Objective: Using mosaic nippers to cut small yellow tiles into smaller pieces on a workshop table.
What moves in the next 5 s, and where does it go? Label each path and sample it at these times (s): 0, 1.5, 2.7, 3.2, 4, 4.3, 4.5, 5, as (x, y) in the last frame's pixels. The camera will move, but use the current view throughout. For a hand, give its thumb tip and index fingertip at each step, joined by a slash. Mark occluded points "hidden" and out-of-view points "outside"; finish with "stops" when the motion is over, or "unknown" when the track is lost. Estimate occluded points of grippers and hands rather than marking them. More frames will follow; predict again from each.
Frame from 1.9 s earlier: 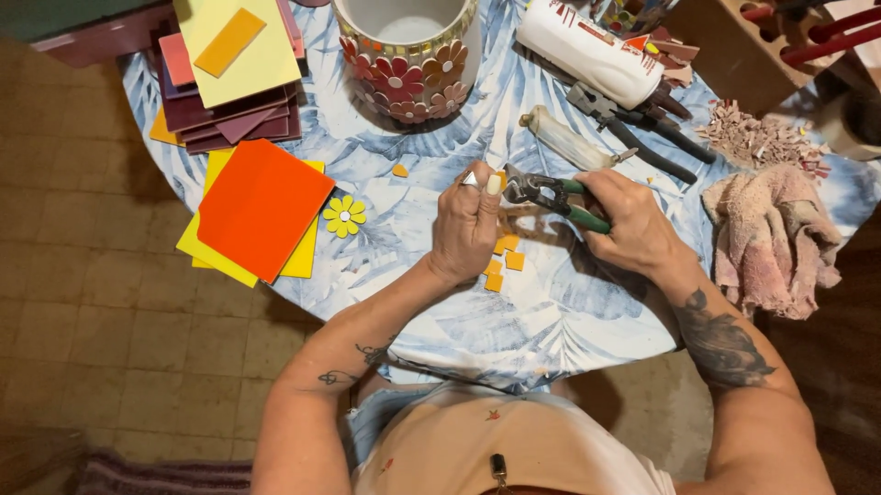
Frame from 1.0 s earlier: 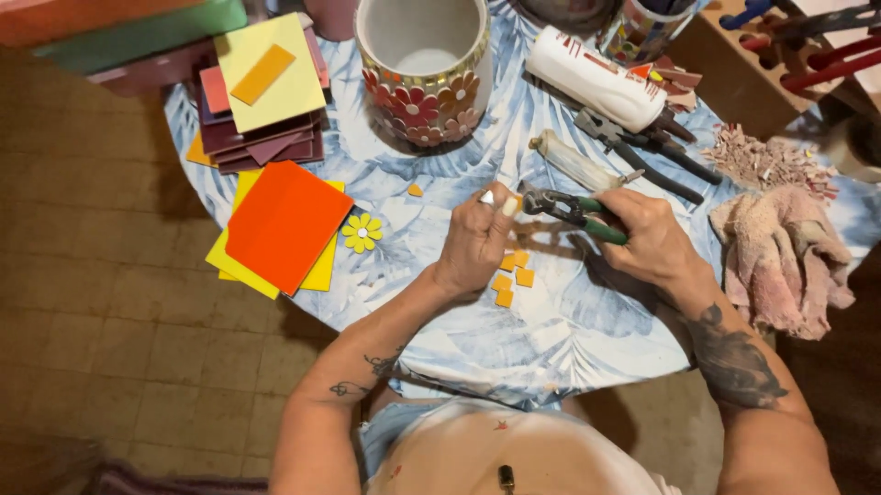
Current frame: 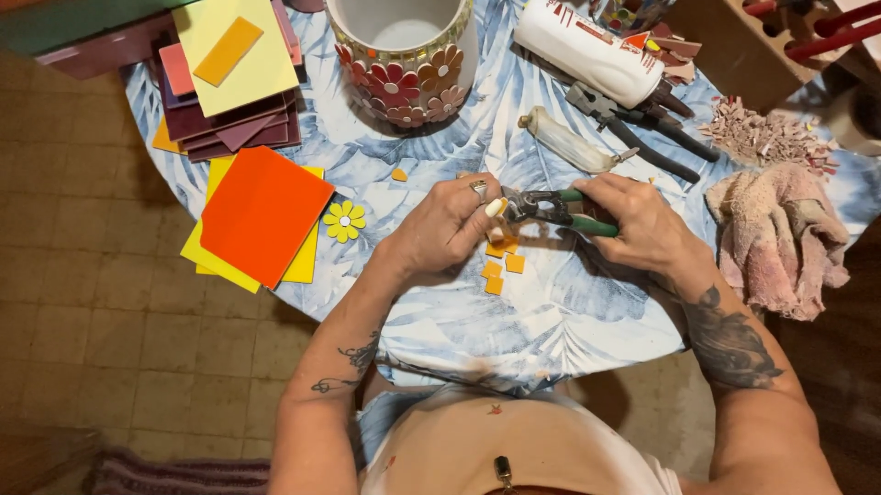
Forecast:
green-handled mosaic nippers: (551, 208) (611, 217) (540, 197) (540, 198) (548, 200) (569, 189) stops
small yellow-orange petal tile: (502, 206) (466, 194) hidden hidden hidden hidden hidden (396, 193)
left hand: (499, 198)/(494, 220) (442, 199)/(465, 172) (473, 161)/(475, 151) (476, 168)/(477, 157) (474, 171)/(475, 160) (386, 190)/(385, 182) (411, 226)/(406, 224) (410, 245)/(382, 219)
right hand: (578, 220)/(573, 193) (606, 240)/(616, 209) (560, 220)/(553, 182) (561, 220)/(556, 183) (563, 215)/(559, 191) (575, 215)/(576, 182) (574, 211)/(574, 180) (574, 207)/(578, 174)

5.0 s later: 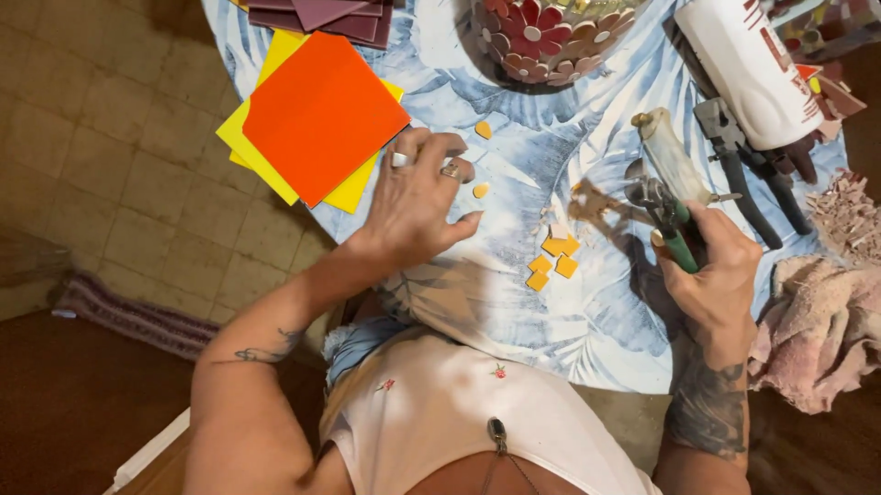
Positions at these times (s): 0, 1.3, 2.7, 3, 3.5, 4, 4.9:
green-handled mosaic nippers: (665, 213) (651, 216) (687, 215) (699, 214) (712, 208) (698, 208) (694, 209)
left hand: (478, 216)/(459, 177) (472, 168)/(452, 139) (516, 222)/(524, 201) (545, 258)/(560, 244) (538, 234)/(554, 233) (571, 223)/(572, 230) (613, 275)/(619, 274)
right hand: (659, 236)/(679, 205) (663, 247)/(673, 208) (676, 236)/(691, 207) (665, 246)/(676, 231) (679, 243)/(675, 224) (667, 245)/(675, 223) (665, 244)/(674, 224)

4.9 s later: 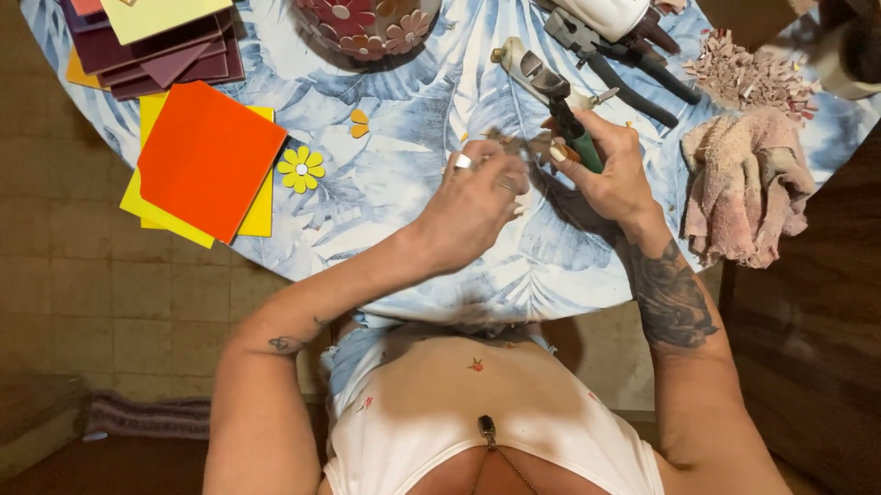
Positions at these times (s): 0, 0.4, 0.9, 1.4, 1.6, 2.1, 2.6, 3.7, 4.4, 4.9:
green-handled mosaic nippers: (562, 110) (562, 110) (562, 109) (560, 110) (561, 110) (560, 110) (560, 110) (536, 127) (534, 129) (534, 133)
small yellow-orange square tile: hidden (494, 172) (495, 178) (492, 175) (493, 174) (492, 172) (486, 172) (470, 109) (467, 122) (466, 129)
left hand: (514, 199)/(518, 195) (479, 178)/(502, 163) (472, 184)/(500, 168) (469, 183)/(497, 164) (469, 183)/(497, 164) (469, 186)/(496, 162) (476, 166)/(492, 157) (460, 105)/(465, 87) (454, 115)/(479, 110) (450, 112)/(473, 108)

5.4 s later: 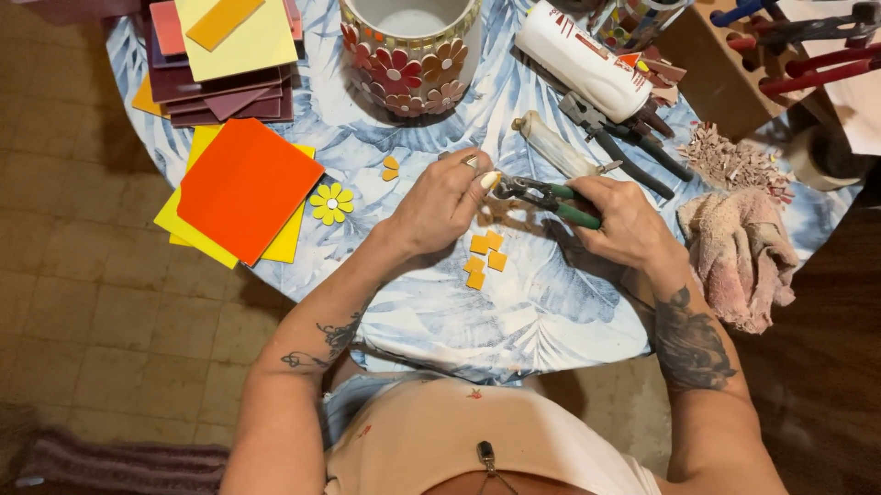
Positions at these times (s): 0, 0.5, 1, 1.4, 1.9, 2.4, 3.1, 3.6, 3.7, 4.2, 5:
small yellow-orange square tile: (494, 184) (495, 183) (494, 179) (495, 190) (495, 196) (500, 175) (500, 175) (500, 176) (502, 178) (455, 182) (393, 186)
left hand: (486, 174)/(488, 188) (488, 174)/(489, 189) (486, 172)/(488, 193) (487, 172)/(479, 204) (491, 189)/(480, 210) (492, 162)/(483, 190) (487, 164)/(482, 192) (483, 162)/(481, 191) (493, 168)/(489, 186) (396, 214)/(383, 208) (393, 196)/(375, 199)
right hand: (567, 220)/(566, 194) (567, 217)/(569, 191) (571, 223)/(571, 201) (575, 228)/(578, 208) (577, 228)/(577, 203) (578, 225)/(568, 192) (573, 221)/(570, 195) (572, 219)/(570, 192) (572, 219)/(572, 194) (579, 208)/(568, 184) (586, 212)/(576, 173)

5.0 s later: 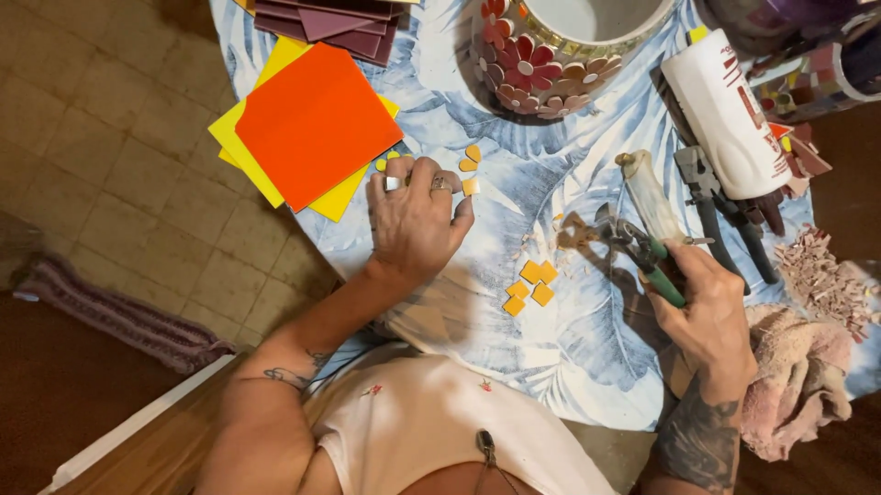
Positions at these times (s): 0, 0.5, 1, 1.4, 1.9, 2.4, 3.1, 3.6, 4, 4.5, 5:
small yellow-orange square tile: (469, 186) (471, 180) (471, 180) (471, 180) (472, 185) (473, 183) (485, 187) (522, 201) (557, 215) (608, 235) (602, 236)
left hand: (466, 197)/(447, 194) (467, 190)/(447, 191) (487, 191)/(443, 169) (476, 189)/(454, 177) (468, 194)/(451, 176) (467, 193)/(454, 181) (469, 203)/(484, 164) (488, 219)/(492, 199) (544, 226)/(554, 224) (599, 234)/(618, 214) (598, 237)/(611, 219)
right hand: (657, 286)/(663, 239) (660, 290)/(661, 239) (657, 288)/(661, 239) (655, 288)/(658, 242) (652, 282)/(656, 241) (652, 285)/(652, 243) (655, 289)/(655, 243) (655, 290)/(655, 243) (646, 290)/(657, 251) (644, 295)/(657, 265) (633, 290)/(648, 257)

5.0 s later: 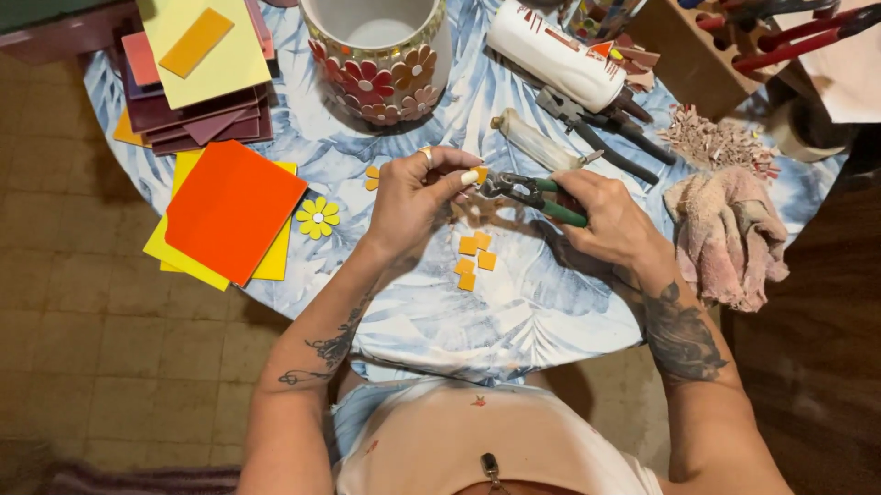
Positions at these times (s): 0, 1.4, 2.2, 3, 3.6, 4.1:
left hand: (478, 178)/(479, 159) (470, 179)/(470, 195) (464, 171)/(466, 193) (465, 177)/(468, 200) stops
right hand: (551, 217)/(548, 184) (551, 216)/(552, 202) (544, 212)/(543, 189) (544, 209)/(547, 195) stops

